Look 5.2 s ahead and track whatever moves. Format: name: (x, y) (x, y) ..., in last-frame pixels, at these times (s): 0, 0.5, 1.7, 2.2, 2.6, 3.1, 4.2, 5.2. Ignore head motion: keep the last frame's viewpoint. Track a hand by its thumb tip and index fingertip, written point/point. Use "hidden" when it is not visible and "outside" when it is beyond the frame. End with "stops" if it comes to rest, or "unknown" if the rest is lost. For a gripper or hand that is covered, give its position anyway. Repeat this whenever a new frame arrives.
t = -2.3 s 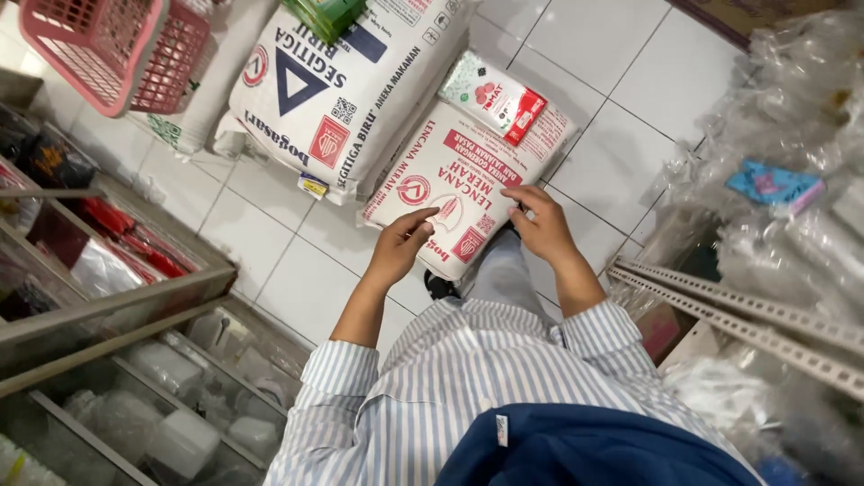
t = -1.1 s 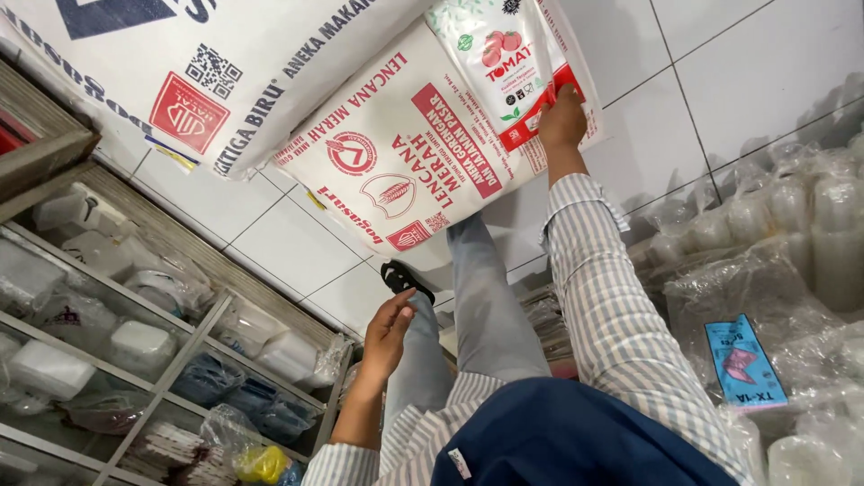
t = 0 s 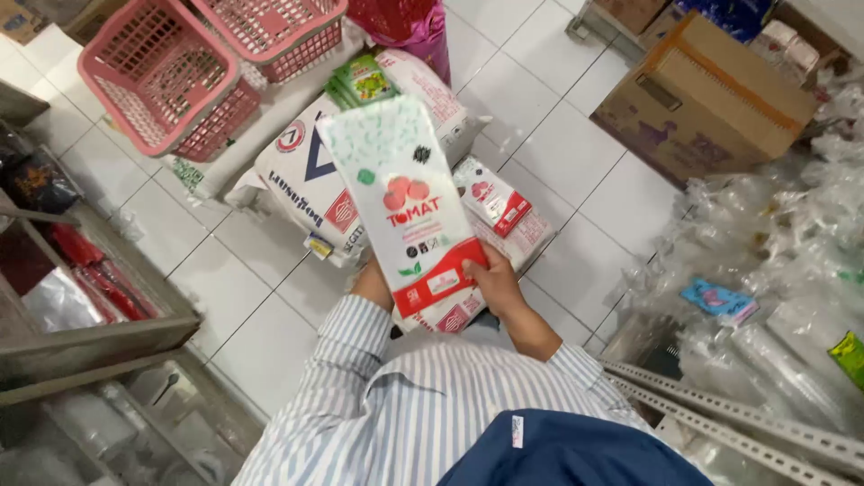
white and red Tomat plastic bag pack: (405, 203) (417, 256) (542, 398) outside outside (574, 385) (568, 435) outside
left hand: (388, 216)/(416, 209) (408, 210)/(442, 209) (527, 365)/(552, 381) (528, 460)/(554, 450) (525, 443)/(547, 442) (503, 366)/(530, 358) (487, 350)/(513, 326) outside
right hand: (464, 261)/(464, 240) (366, 221)/(387, 166) (469, 432)/(525, 427) outside (491, 464)/(541, 460) (493, 375)/(546, 379) outside/(629, 471) outside

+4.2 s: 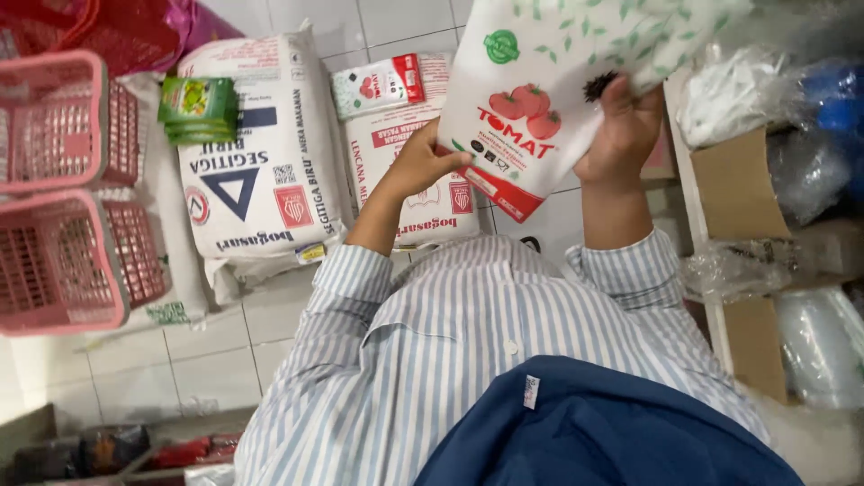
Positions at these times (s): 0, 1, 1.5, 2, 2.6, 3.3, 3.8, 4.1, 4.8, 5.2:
white and red Tomat plastic bag pack: (553, 94) outside outside outside outside outside hidden hidden hidden hidden
white and red Tomat plastic bag pack: (378, 85) (378, 85) (378, 85) (378, 85) (378, 85) (378, 85) (378, 85) (378, 85) (369, 149) (373, 148)
left hand: (467, 156)/(466, 120) (696, 134)/(693, 141) outside outside outside (486, 118)/(477, 101) (303, 164)/(303, 156) (310, 166)/(308, 163) (351, 185)/(354, 190) (359, 188)/(363, 195)
right hand: (617, 86)/(614, 45) outside outside outside outside (622, 123)/(621, 100) (414, 102)/(400, 85) (372, 108)/(367, 101) (400, 137)/(401, 128) (404, 138)/(405, 133)

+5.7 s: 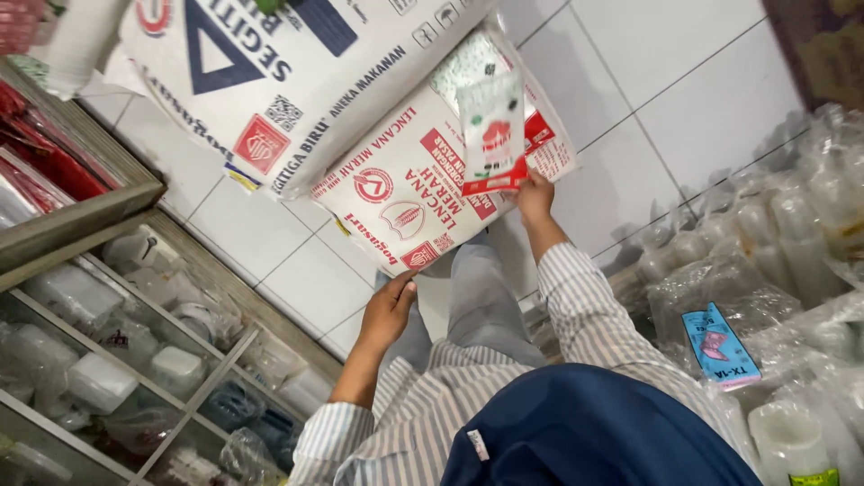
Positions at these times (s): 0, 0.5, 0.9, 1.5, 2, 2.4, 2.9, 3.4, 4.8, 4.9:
white and red Tomat plastic bag pack: (494, 135) (452, 239) (349, 329) (408, 474) outside outside outside outside outside outside
left hand: (413, 284)/(415, 271) (379, 292)/(403, 287) (364, 309)/(414, 303) (448, 432)/(487, 430) outside outside outside outside outside outside
right hand: (522, 179)/(517, 163) (490, 295)/(484, 274) (447, 448)/(449, 413) outside outside outside outside outside outside outside

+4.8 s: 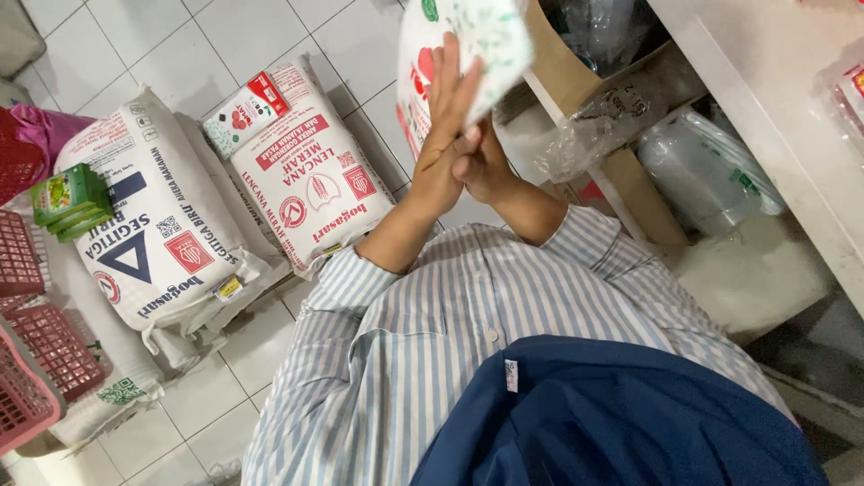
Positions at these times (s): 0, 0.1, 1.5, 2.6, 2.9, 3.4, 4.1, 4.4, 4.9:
white and red Tomat plastic bag pack: (459, 68) (463, 75) outside outside stops
white and red Tomat plastic bag pack: (246, 113) (246, 113) (246, 113) (246, 113) (246, 113) (246, 113) (246, 113) (281, 196) (265, 194)
left hand: (468, 127)/(471, 67) (474, 135)/(495, 75) outside (506, 20)/(486, 62) (324, 104)/(334, 130) (163, 231)/(171, 232) (268, 250)/(271, 249) (286, 251)/(289, 251) (268, 229)/(273, 227)
right hand: (460, 171)/(465, 63) (478, 140)/(478, 58) outside (571, 79)/(561, 44) (438, 72)/(419, 50) (225, 141)/(207, 133) (295, 185)/(294, 174) (302, 183)/(294, 166) (292, 176)/(288, 176)

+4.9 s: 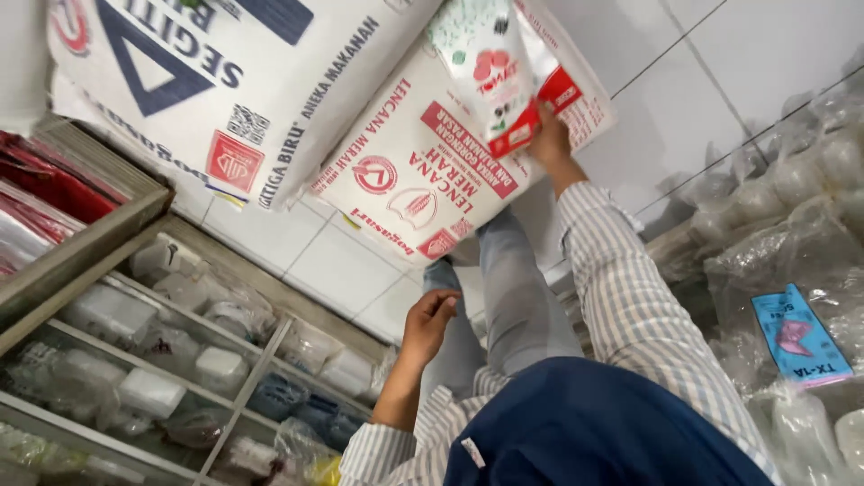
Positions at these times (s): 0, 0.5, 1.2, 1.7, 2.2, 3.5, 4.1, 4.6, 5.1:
white and red Tomat plastic bag pack: (489, 74) outside outside outside outside outside outside outside outside
left hand: (452, 301)/(458, 296) (401, 370)/(421, 361) outside outside outside outside outside outside outside
right hand: (540, 132)/(538, 112) (501, 320)/(488, 287) outside outside outside outside outside outside outside

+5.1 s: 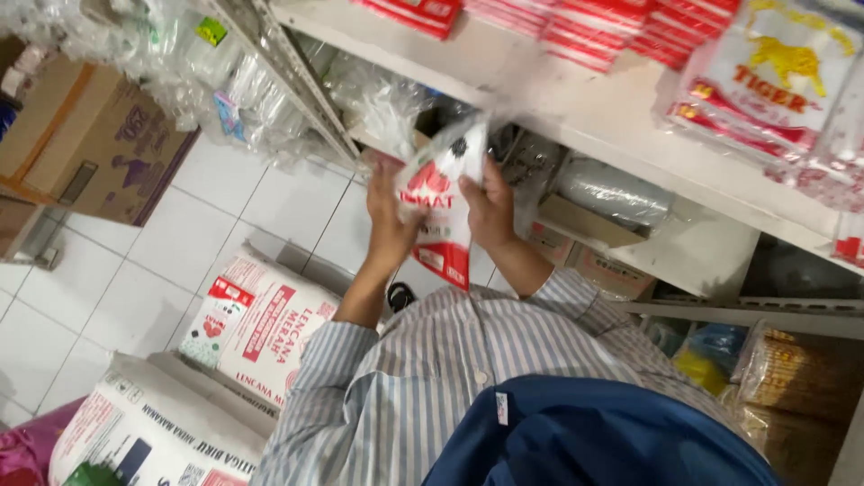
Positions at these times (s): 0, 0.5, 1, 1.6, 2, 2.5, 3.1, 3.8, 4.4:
white and red Tomat plastic bag pack: (443, 196) (443, 149) (446, 18) (451, 3) (498, 57) hidden hidden hidden hidden
white and red Tomat plastic bag pack: (216, 321) (216, 321) (216, 321) (216, 321) (216, 321) (216, 321) (216, 321) (262, 351) (274, 348)
left hand: (425, 208)/(389, 165) (390, 214)/(406, 206) (384, 46)/(383, 34) (392, 11)/outside (384, 144)/(361, 112) (279, 355)/(276, 338) (196, 423)/(198, 414) (269, 419)/(273, 420) (279, 408)/(285, 408)
right hand: (462, 179)/(464, 147) (489, 110)/(499, 61) (533, 21)/outside (488, 154)/(477, 124) (471, 216)/(457, 189) (355, 353)/(326, 339) (254, 361)/(243, 362) (276, 335)/(264, 324) (282, 327)/(278, 325)

